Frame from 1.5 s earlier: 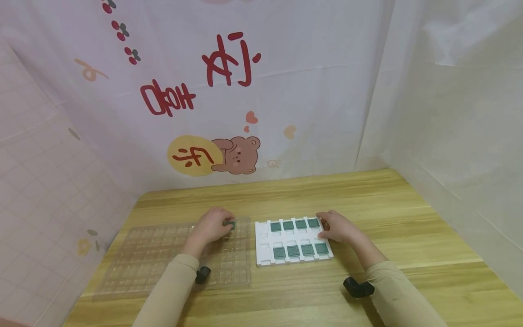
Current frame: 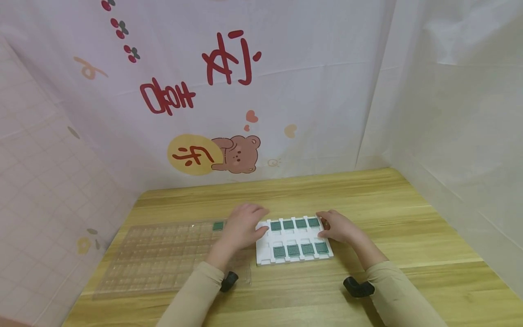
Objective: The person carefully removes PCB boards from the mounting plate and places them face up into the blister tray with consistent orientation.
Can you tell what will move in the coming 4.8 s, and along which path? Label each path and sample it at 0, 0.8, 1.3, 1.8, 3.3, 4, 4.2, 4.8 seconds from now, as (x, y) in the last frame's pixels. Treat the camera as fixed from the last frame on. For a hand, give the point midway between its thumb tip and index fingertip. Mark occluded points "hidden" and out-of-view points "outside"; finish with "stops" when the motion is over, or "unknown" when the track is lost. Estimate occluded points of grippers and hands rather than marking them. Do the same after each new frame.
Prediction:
left hand: (269, 221) (275, 225) stops

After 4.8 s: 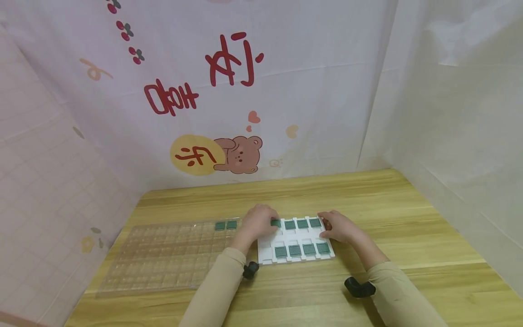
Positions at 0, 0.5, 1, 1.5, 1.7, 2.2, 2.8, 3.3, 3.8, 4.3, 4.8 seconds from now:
small green circuit board: (275, 223) (271, 221) (255, 220) (245, 220) stops
left hand: (278, 225) (273, 224) (258, 222) (247, 224) (245, 224) (245, 224) (244, 225) (244, 226) (244, 224) (247, 224) (254, 225)

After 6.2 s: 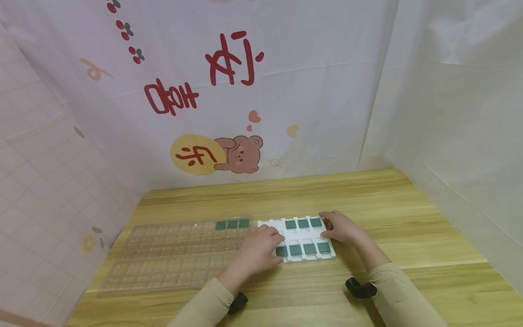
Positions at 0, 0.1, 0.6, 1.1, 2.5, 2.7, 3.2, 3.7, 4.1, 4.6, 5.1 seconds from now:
small green circuit board: (281, 251) (281, 251) (281, 251) (282, 250) (282, 251) (282, 251) (282, 250) (281, 250) (276, 246) (262, 238) (250, 236)
left hand: (284, 252) (284, 253) (284, 253) (281, 255) (280, 257) (280, 257) (280, 257) (281, 255) (277, 249) (264, 241) (252, 240)

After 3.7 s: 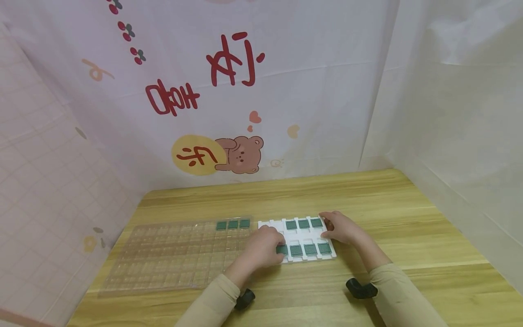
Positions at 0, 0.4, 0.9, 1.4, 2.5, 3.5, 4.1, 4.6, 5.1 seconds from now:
small green circuit board: (282, 250) (277, 246) (263, 238) (250, 236) (223, 231) (220, 232) stops
left hand: (282, 255) (277, 249) (265, 241) (253, 240) (226, 234) (220, 236) stops

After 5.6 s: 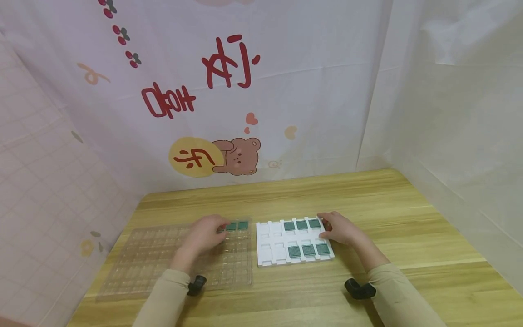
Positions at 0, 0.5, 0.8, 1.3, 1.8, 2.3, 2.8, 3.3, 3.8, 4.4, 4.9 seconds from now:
left hand: (228, 231) (242, 228) (252, 223) (274, 223) (289, 224) (291, 220) (291, 221) (292, 225) (291, 229) stops

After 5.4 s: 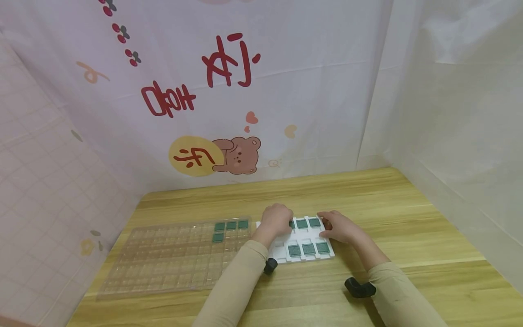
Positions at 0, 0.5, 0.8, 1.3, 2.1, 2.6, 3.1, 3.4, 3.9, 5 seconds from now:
small green circuit board: (291, 224) (291, 224) (292, 221) (291, 218) (283, 216) (267, 224) (246, 231) (236, 232) (227, 234) (229, 234)
left hand: (288, 229) (288, 229) (293, 226) (293, 222) (285, 219) (268, 226) (247, 235) (238, 235) (230, 236) (231, 237)

